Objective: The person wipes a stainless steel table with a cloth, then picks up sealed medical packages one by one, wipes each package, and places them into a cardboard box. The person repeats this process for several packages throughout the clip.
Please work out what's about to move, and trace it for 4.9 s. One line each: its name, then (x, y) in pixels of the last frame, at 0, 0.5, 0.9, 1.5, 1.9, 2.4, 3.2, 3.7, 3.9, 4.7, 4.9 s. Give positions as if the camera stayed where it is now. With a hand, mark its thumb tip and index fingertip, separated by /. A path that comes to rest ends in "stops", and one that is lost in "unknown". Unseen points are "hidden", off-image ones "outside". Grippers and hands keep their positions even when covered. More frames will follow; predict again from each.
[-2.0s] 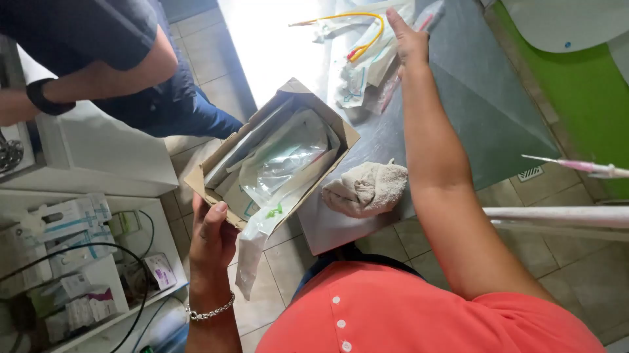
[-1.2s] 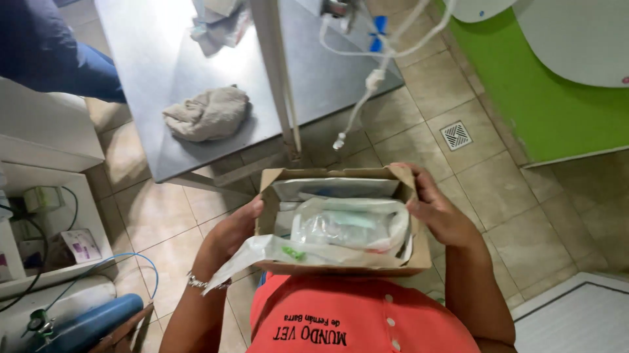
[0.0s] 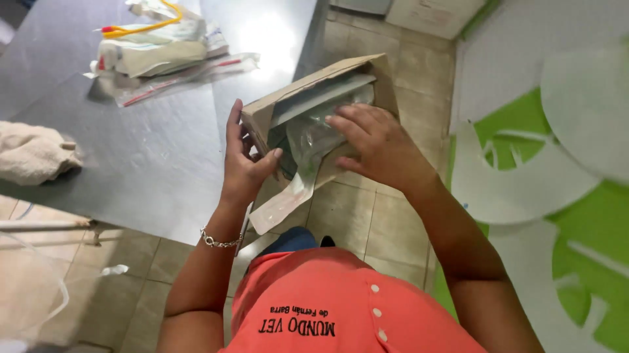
cardboard box: (316, 123) (217, 56) (129, 13) (138, 1) (152, 8) (131, 29) (124, 56) (140, 99) (176, 139) (169, 163) (159, 145)
beige cloth: (35, 153) (35, 153) (35, 153) (35, 153) (35, 153) (35, 153) (35, 153) (35, 153) (35, 153) (85, 131) (84, 120)
bunch of clear packages with green mask: (319, 137) (216, 84) outside outside stops
flat white package with green print: hidden hidden (128, 36) (141, 33) (167, 97) (180, 106) outside outside outside stops
long white package with teal stripes: (155, 55) (155, 55) (155, 55) (155, 55) (155, 55) (155, 55) (155, 55) (155, 55) (155, 55) (155, 55) (182, 27)
bunch of packages with yellow catheter: (157, 24) (157, 24) (157, 24) (157, 24) (157, 24) (157, 24) (157, 24) (157, 24) (157, 24) (157, 24) outside
left hand: (283, 155)/(238, 106) (191, 94)/(129, 79) (116, 60)/(44, 65) (162, 48)/(89, 72) (182, 57)/(90, 78) (171, 84)/(68, 112) (144, 103)/(74, 126) (169, 144)/(110, 177) (208, 159)/(167, 201) (194, 197)/(156, 224) (182, 179)/(134, 211)
right hand: (332, 161)/(331, 120) (215, 63)/(215, 61) outside outside (186, 74)/(150, 52) (167, 63)/(150, 66) outside outside (89, 72)/(49, 49) (143, 130)/(106, 130) (158, 78)/(116, 67)

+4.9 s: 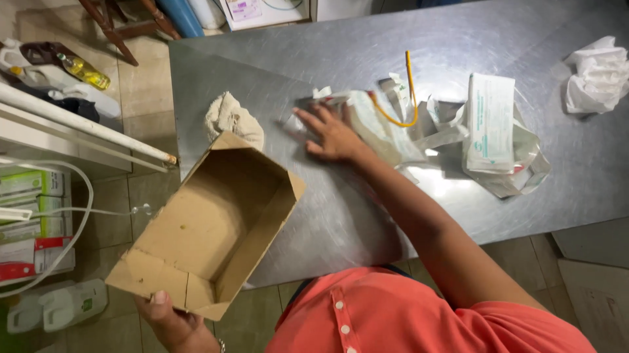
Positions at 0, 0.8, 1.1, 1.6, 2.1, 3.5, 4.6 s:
cardboard box: (209, 227) (194, 244) (193, 228) (221, 192) (258, 194) (285, 194) (251, 207)
beige cloth: (233, 120) (233, 113) (315, 182) (359, 204) (268, 213) (295, 207) (321, 164)
long white package with teal stripes: (374, 126) (405, 134) stops
bunch of packages with yellow catheter: (401, 118) (441, 128) stops
left hand: (163, 295)/(134, 250) (148, 333)/(76, 292) (162, 297)/(73, 280) (170, 243)/(114, 211) (211, 248)/(148, 208) (221, 237)/(174, 193) (284, 254)/(160, 242)
right hand: (305, 146)/(295, 111) (238, 146)/(242, 140) (317, 173)/(307, 170) (387, 153)/(384, 154) (234, 237)/(219, 225) (221, 213)/(229, 209) (266, 151)/(261, 147)

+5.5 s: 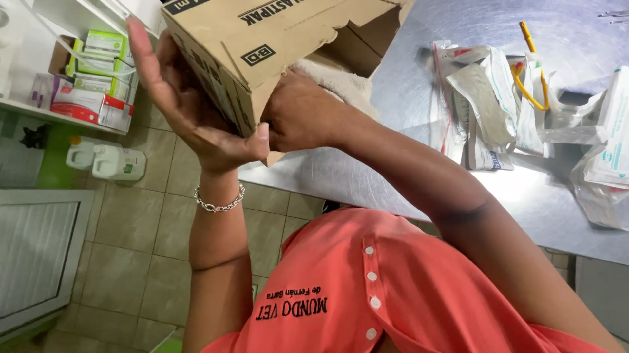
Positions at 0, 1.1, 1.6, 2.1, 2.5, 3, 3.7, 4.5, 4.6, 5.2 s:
cardboard box: (285, 59) (243, 110) (271, 75) (257, 80) (283, 64) (287, 78) (261, 33) (317, 54) (318, 62) (314, 57)
beige cloth: (339, 86) (299, 155) (311, 161) (325, 130) (329, 115) (339, 124) (361, 143) (372, 75) (365, 82) (337, 113)
left hand: (265, 120)/(131, 29) (220, 174)/(96, 119) (278, 169)/(125, 66) (295, 147)/(120, 82) (314, 101)/(256, 1) (308, 103)/(255, 20) (277, 102)/outside (307, 126)/(251, 74) (305, 129)/(250, 76) (295, 127)/(243, 65)
right hand: (269, 128)/(280, 122) (267, 121)/(259, 117) (273, 79)/(268, 78) (308, 90)/(305, 92) (288, 107)/(287, 111) (305, 125)/(312, 130) (358, 157)/(366, 119) (333, 66)/(335, 64) (329, 64)/(330, 64) (308, 130)/(306, 124)

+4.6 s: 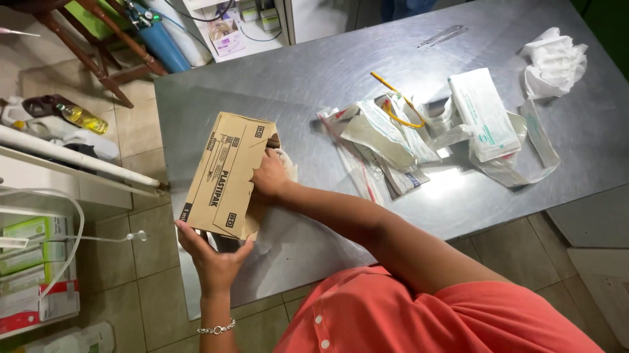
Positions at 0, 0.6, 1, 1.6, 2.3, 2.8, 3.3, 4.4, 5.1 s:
cardboard box: (231, 178) (225, 177) (213, 177) (217, 178) (198, 184) (232, 179) (244, 182) (180, 201) (226, 133)
beige cloth: (283, 165) (271, 204) (262, 212) (268, 240) (282, 212) (314, 150) (304, 213) (347, 172) (489, 188)
left hand: (249, 235)/(175, 223) (239, 238)/(163, 219) (230, 237)/(154, 217) (233, 240)/(156, 219) (209, 233)/(123, 219) (200, 245)/(194, 216) (195, 236)/(197, 200) (155, 264)/(148, 233) (181, 141)/(175, 144)
right hand: (245, 167)/(246, 166) (254, 232)/(249, 227) (257, 212)/(244, 195) (233, 236)/(235, 233) (278, 213)/(263, 207) (325, 128)/(296, 130) (296, 148)/(274, 156) (306, 167)/(311, 159) (361, 167)/(358, 166)

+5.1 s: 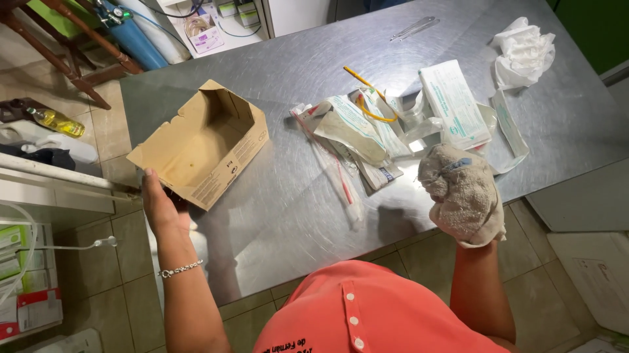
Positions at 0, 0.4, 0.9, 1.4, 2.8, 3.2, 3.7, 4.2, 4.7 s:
beige cloth: (462, 194) (437, 186) (313, 210) (440, 216) (558, 276) (454, 197) (431, 182) (441, 191) (337, 195)
long white package with teal stripes: (352, 129) (352, 129) (352, 129) (352, 129) (352, 129) (352, 129) (352, 129) (333, 30) (307, 92)
left hand: (149, 159)/(145, 161) (177, 202)/(166, 198) (303, 218)/(290, 196) (396, 226)/(381, 192) (471, 275)/(468, 264) (345, 224)/(345, 219) (333, 127)/(341, 98) (326, 56)/(324, 49) (257, 139)/(254, 117)
right hand: (337, 176)/(334, 175) (340, 174)/(334, 173) (303, 200)/(305, 183) (455, 200)/(450, 191) (593, 277)/(572, 254) (452, 200)/(458, 180) (412, 195)/(437, 170) (444, 191)/(442, 174) (338, 177)/(319, 158)

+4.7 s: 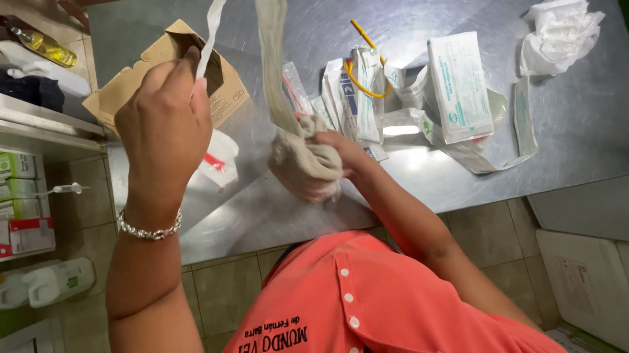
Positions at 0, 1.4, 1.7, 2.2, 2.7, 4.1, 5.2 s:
beige cloth: (307, 162) (375, 122) (375, 122) (357, 124) (303, 74) (329, 70) (330, 91)
long white package with teal stripes: (270, 34) (261, 136) (265, 151) (275, 149) (268, 156) stops
left hand: (200, 85)/(195, 56) (236, 167)/(236, 164) (288, 200)/(254, 184) (294, 180)/(275, 144) (292, 192)/(274, 142) stops
right hand: (309, 143)/(293, 118) (310, 91)/(296, 87) (331, 102)/(311, 78) (347, 118)/(343, 97) (286, 81)/(281, 69) (296, 64)/(296, 57) (302, 74)/(301, 76)

